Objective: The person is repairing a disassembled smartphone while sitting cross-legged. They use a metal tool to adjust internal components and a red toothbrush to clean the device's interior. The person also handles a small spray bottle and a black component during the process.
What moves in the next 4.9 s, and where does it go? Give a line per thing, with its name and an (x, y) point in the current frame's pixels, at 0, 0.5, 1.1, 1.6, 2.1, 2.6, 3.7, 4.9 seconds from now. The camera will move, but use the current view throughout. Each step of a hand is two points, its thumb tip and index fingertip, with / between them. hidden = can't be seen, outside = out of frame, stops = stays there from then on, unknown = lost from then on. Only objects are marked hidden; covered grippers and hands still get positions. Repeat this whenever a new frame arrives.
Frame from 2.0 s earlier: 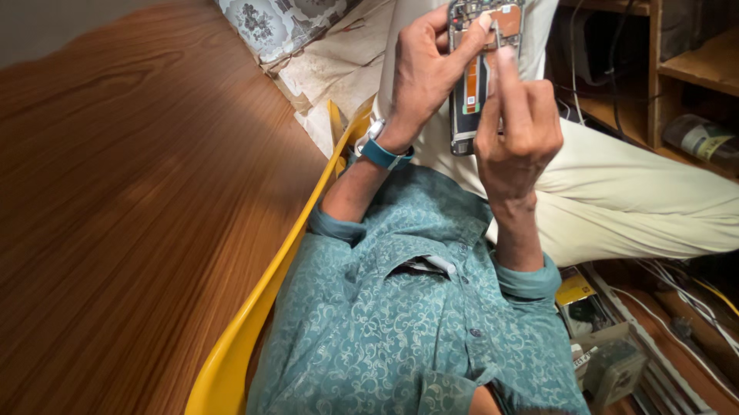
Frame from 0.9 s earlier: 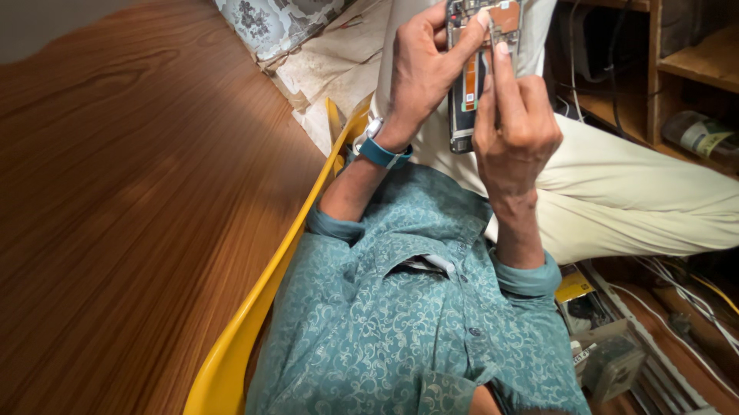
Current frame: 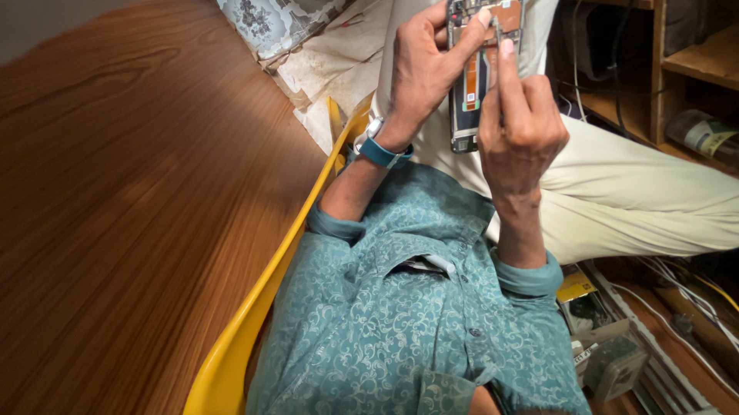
thin metal pry tool: (500, 39) (495, 38) (496, 40) (498, 38) (516, 49) (501, 39) (501, 38) (569, 50)
left hand: (485, 20)/(480, 26) (484, 19)/(482, 24) (485, 19)/(484, 23) (486, 18)/(485, 22) (486, 19)/(487, 17) (487, 19)/(487, 21) (485, 20)/(481, 27) (494, 26)/(508, 16)
right hand: (501, 81)/(508, 43) (500, 86)/(501, 44) (497, 87)/(505, 45) (498, 84)/(507, 43) (513, 86)/(527, 49) (503, 83)/(510, 42) (503, 90)/(509, 49) (556, 77)/(582, 37)

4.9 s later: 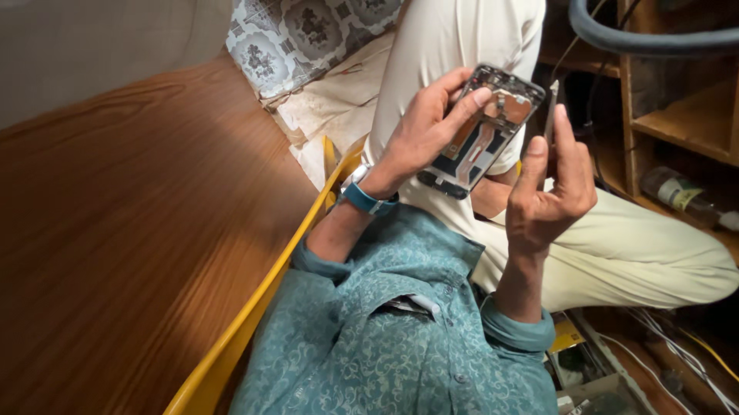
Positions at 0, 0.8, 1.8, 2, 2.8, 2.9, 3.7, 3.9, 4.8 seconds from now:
thin metal pry tool: (551, 118) (497, 99) (494, 101) (478, 95) (479, 95) (478, 92) (480, 92) (476, 92) (490, 98)
left hand: (486, 93)/(498, 84) (459, 73)/(474, 101) (463, 80)/(475, 107) stops
right hand: (540, 139)/(562, 108) (500, 132)/(508, 94) (500, 131)/(506, 98) (488, 138)/(489, 101) (486, 133)/(489, 98) (491, 130)/(489, 99) (487, 133)/(490, 102) (477, 129)/(483, 97) (497, 136)/(505, 97)

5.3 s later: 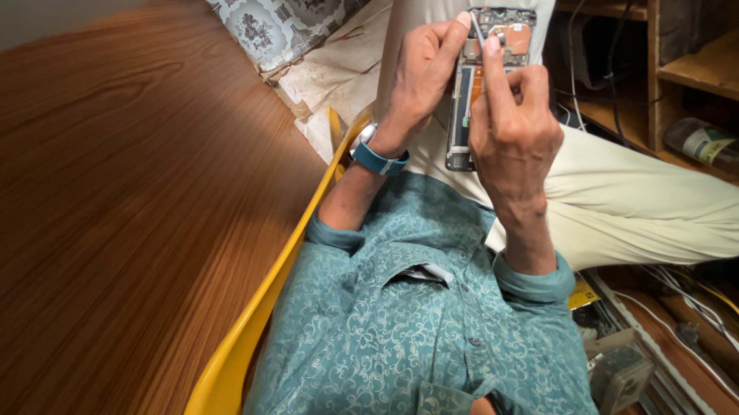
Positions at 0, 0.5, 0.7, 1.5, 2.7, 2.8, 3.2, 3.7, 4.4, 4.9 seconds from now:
disassembled smartphone: (479, 86) (492, 87) (495, 100) (503, 151) (497, 148) (497, 149) (497, 148) (505, 147) (548, 206) (523, 142)
thin metal pry tool: (482, 38) (539, 73) (565, 88) (585, 143) (507, 117) (504, 115) (500, 119) (656, 167) (708, 176) (583, 199)
left hand: (465, 18)/(477, 54) (464, 20)/(480, 51) (461, 43)/(489, 57) (473, 67)/(547, 68) (476, 71)/(546, 84) (477, 71)/(547, 85) (478, 70)/(549, 82) (472, 57)/(551, 66) (540, 96)/(624, 127) (483, 59)/(553, 74)
right hand: (492, 85)/(494, 38) (552, 90)/(562, 44) (551, 94)/(566, 80) (576, 160)/(594, 127) (510, 149)/(516, 120) (511, 153)/(514, 125) (510, 158)/(513, 130) (625, 180)/(646, 168) (687, 232)/(694, 202) (582, 214)/(600, 206)

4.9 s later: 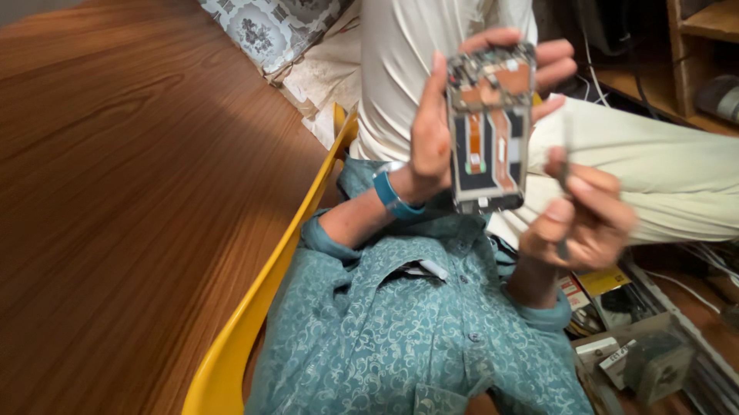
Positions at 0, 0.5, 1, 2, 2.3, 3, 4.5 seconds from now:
thin metal pry tool: (565, 179) (525, 167) (492, 121) (491, 118) (494, 120) (488, 117) (483, 110)
left hand: (439, 48)/(509, 54) (430, 44)/(502, 26) (463, 64)/(529, 60) (466, 66)/(527, 58) (463, 68)/(514, 62) (464, 78)/(509, 58) (465, 72)/(513, 67)
right hand: (564, 195)/(584, 185) (516, 163)/(535, 154) (492, 139)/(504, 129) (488, 135)/(496, 122) (491, 139)/(499, 123) (489, 138)/(493, 122) (490, 143)/(483, 122)

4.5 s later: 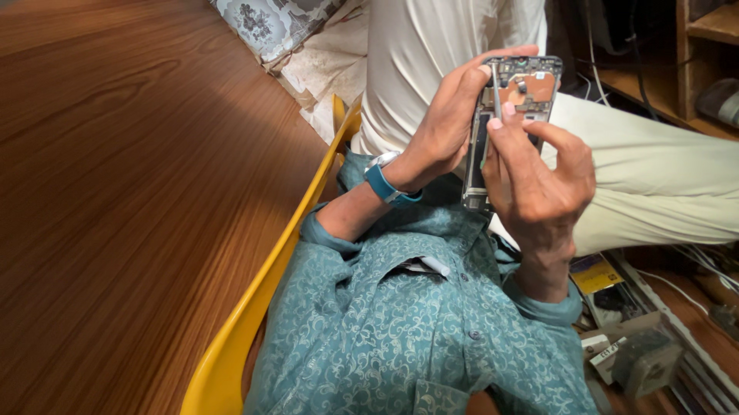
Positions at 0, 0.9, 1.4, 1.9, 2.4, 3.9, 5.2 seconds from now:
disassembled smartphone: (490, 129) (506, 135) (502, 136) (497, 136) (497, 133) stops
thin metal pry tool: (498, 104) (536, 123) (520, 113) (512, 106) (511, 99) (516, 99) (507, 93)
left hand: (480, 63)/(529, 59) (490, 62)/(526, 42) (495, 70)/(524, 38) (500, 70)/(534, 58) (493, 67)/(528, 54) (494, 62)/(528, 46) (494, 61)/(529, 47)
right hand: (501, 138)/(497, 116) (536, 141)/(552, 119) (520, 135)/(530, 119) (508, 142)/(510, 120) (511, 135)/(512, 116) (519, 138)/(523, 101) (514, 152)/(509, 109)

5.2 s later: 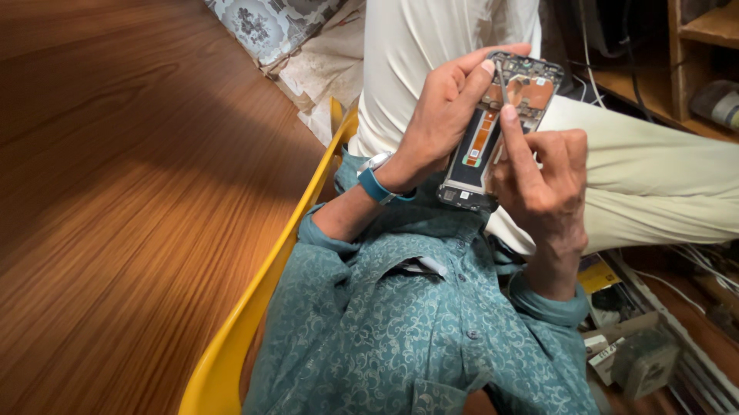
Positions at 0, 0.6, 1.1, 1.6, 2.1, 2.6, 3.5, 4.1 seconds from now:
thin metal pry tool: (505, 95) (504, 94) (509, 87) (517, 99) (511, 98) (511, 97) (527, 95) (502, 83)
left hand: (492, 63)/(526, 49) (491, 66)/(525, 53) (492, 67)/(525, 52) (489, 64)/(522, 49) (483, 57)/(520, 40) stops
right hand: (513, 153)/(507, 110) (512, 148)/(506, 108) (519, 145)/(513, 105) (525, 155)/(522, 113) (515, 153)/(517, 114) (512, 154)/(519, 114) (529, 148)/(535, 107) (508, 134)/(506, 93)

